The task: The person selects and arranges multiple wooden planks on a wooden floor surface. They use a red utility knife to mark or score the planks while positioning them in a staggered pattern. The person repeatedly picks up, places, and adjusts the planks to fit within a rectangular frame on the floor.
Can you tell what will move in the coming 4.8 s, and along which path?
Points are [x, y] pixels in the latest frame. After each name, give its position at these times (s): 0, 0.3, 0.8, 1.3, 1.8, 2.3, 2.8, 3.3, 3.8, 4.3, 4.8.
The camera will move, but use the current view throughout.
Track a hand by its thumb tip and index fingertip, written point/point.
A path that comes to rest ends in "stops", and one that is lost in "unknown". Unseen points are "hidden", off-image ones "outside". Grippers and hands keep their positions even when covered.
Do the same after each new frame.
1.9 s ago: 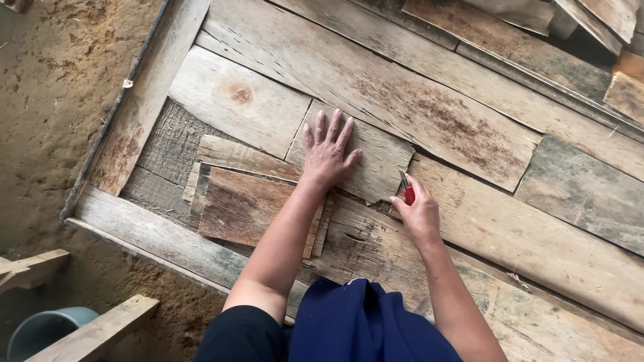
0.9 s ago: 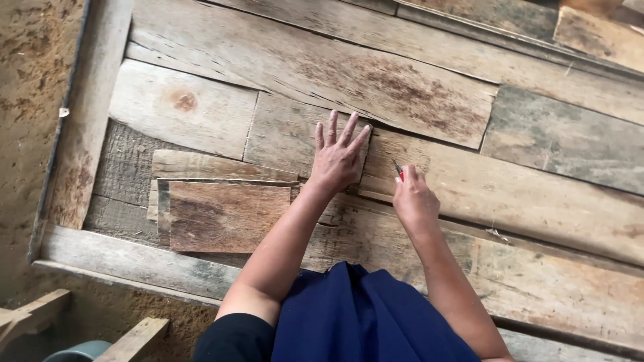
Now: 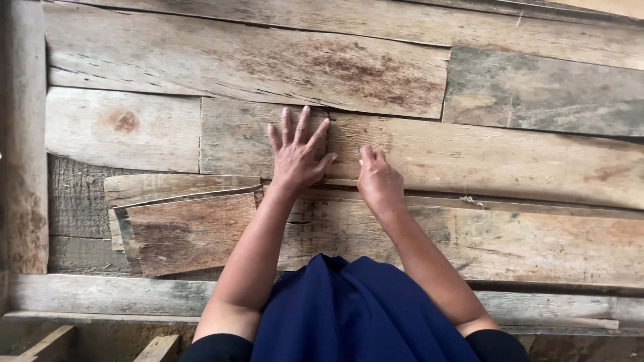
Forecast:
red utility knife: [362, 161] [362, 161] [363, 157] [500, 181] [534, 176] [541, 181] [472, 208] [322, 219] [241, 189] [235, 187] [232, 201]
stack of short brown wood pieces: [191, 229] [191, 229] [191, 229] [191, 229] [191, 229] [191, 229] [191, 229] [191, 229] [196, 229] [174, 233] [135, 247]
long tan plank: [493, 161] [493, 161] [493, 161] [500, 157] [492, 152] [492, 151] [484, 136] stops
left hand: [335, 158]/[328, 123] [335, 158]/[328, 124] [336, 159]/[330, 123] [352, 170]/[364, 138] [380, 177]/[378, 152] [381, 179]/[378, 154] [355, 214]/[354, 199] [241, 249]/[230, 254] [231, 247]/[227, 244] [210, 242]/[211, 242] [198, 253]/[198, 243]
right hand: [365, 165]/[362, 155] [364, 164]/[362, 156] [365, 165]/[365, 157] [494, 184]/[497, 179] [531, 185]/[533, 182] [534, 189]/[532, 186] [464, 219]/[463, 206] [318, 234]/[315, 212] [236, 226]/[243, 189] [227, 226]/[240, 189] [218, 230]/[226, 203]

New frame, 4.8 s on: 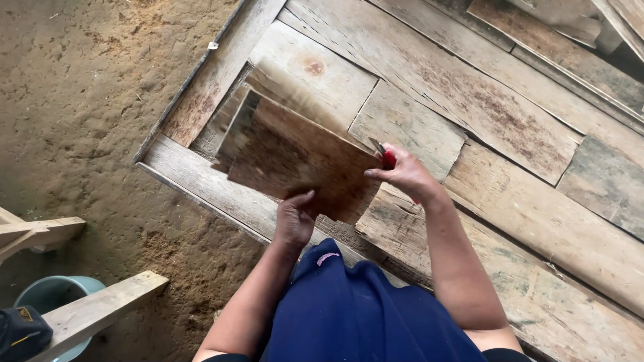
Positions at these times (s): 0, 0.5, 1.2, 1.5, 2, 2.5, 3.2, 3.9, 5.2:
red utility knife: [388, 159] [460, 202] [525, 262] [524, 251] [558, 271] outside [563, 286] outside [609, 334]
stack of short brown wood pieces: [297, 156] [366, 149] [478, 146] [539, 173] stops
long stained plank with jagged end: [523, 287] [523, 287] [523, 287] [563, 312] [558, 309] [604, 285] [611, 241] [470, 123] [470, 123]
long orange-tan plank with holes: hidden hidden hidden hidden hidden outside [636, 351] outside [558, 195]
long smooth pale plank: hidden hidden hidden hidden hidden [369, 203] [369, 203] [369, 203] [534, 287]
left hand: [314, 193]/[310, 187] [370, 188]/[362, 175] [452, 178]/[439, 175] [463, 282]/[460, 280] [471, 299]/[463, 293] [531, 263]/[539, 269] [549, 209]/[542, 215] [510, 248]/[515, 245] [466, 275]/[456, 278]
right hand: [366, 176]/[377, 159] [444, 187]/[449, 175] [505, 276]/[519, 251] [508, 277]/[518, 256] [546, 294]/[545, 273] [566, 352]/[559, 339] [550, 303]/[562, 281] outside [597, 342]/[591, 324]

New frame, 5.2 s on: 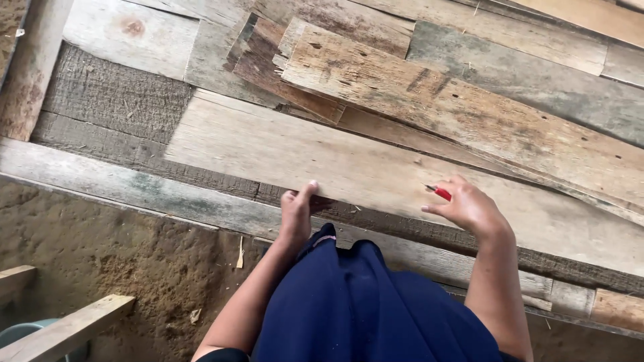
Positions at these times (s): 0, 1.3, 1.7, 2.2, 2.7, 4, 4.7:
red utility knife: [442, 193] [386, 216] [414, 168] [393, 155] [232, 139] [212, 125] [228, 125]
long smooth pale plank: [402, 181] [337, 171] [347, 181] [323, 169] [283, 160] [238, 136] [261, 135]
left hand: [318, 183]/[317, 191] [287, 174]/[290, 175] [265, 180]/[271, 182] [239, 168]/[220, 145] [174, 126]/[158, 107] [124, 84]/[105, 66] [128, 79]/[101, 58]
right hand: [429, 204]/[431, 191] [382, 215]/[380, 202] [402, 181]/[411, 169] [378, 162]/[389, 163] [230, 144]/[242, 146] [209, 128]/[222, 134] [225, 126]/[236, 133]

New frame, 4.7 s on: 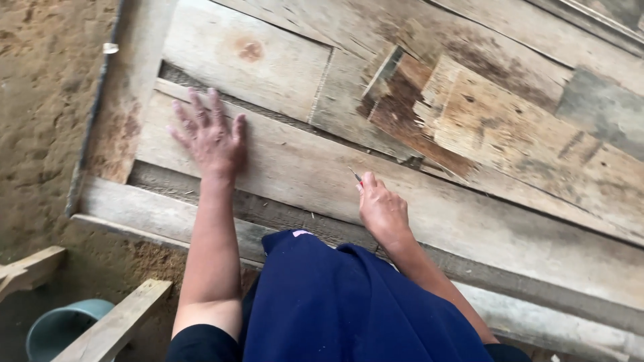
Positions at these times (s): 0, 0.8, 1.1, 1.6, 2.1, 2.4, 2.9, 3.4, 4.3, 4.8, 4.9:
red utility knife: [360, 182] [375, 186] [373, 187] [374, 190] [357, 185] [310, 165] [312, 163] [304, 131] [291, 111] stops
long smooth pale plank: [402, 201] [408, 205] [391, 202] [376, 201] [367, 205] [347, 194] [317, 177] [303, 169] stops
left hand: [244, 117]/[212, 90] [244, 116]/[213, 92] [243, 117]/[214, 95] [236, 115]/[211, 97] [236, 114]/[211, 95] [235, 113]/[210, 95] [236, 114]/[206, 92] [205, 87]/[190, 74] [177, 59]/[168, 60] stops
right hand: [360, 186]/[366, 190] [374, 192]/[377, 195] [374, 194]/[378, 198] [373, 195]/[379, 199] [352, 195]/[361, 195] [308, 171]/[319, 173] [311, 170]/[323, 171] [299, 140]/[306, 127] [293, 119]/[291, 97] stops

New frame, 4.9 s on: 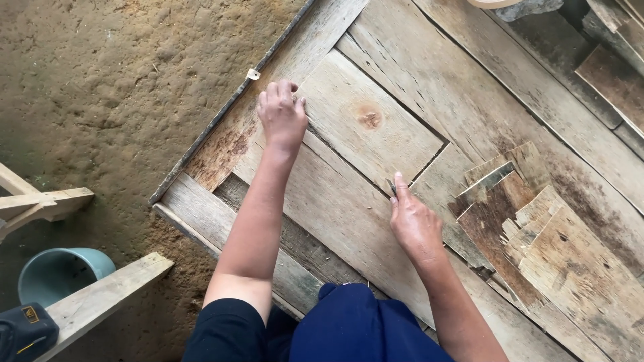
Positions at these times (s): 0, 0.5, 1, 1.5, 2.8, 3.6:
red utility knife: [393, 190] [393, 193] [395, 192] [452, 245] [465, 252] [479, 269]
left hand: [303, 102]/[296, 95] [363, 145]/[354, 116] [363, 143]/[355, 116] [408, 174]/[403, 166] [418, 189]/[406, 181] [416, 189]/[405, 182]
right hand: [395, 200]/[396, 177] [393, 203]/[397, 178] [396, 204]/[399, 179] [448, 250]/[453, 250] [463, 263]/[464, 263] [477, 275]/[477, 275]

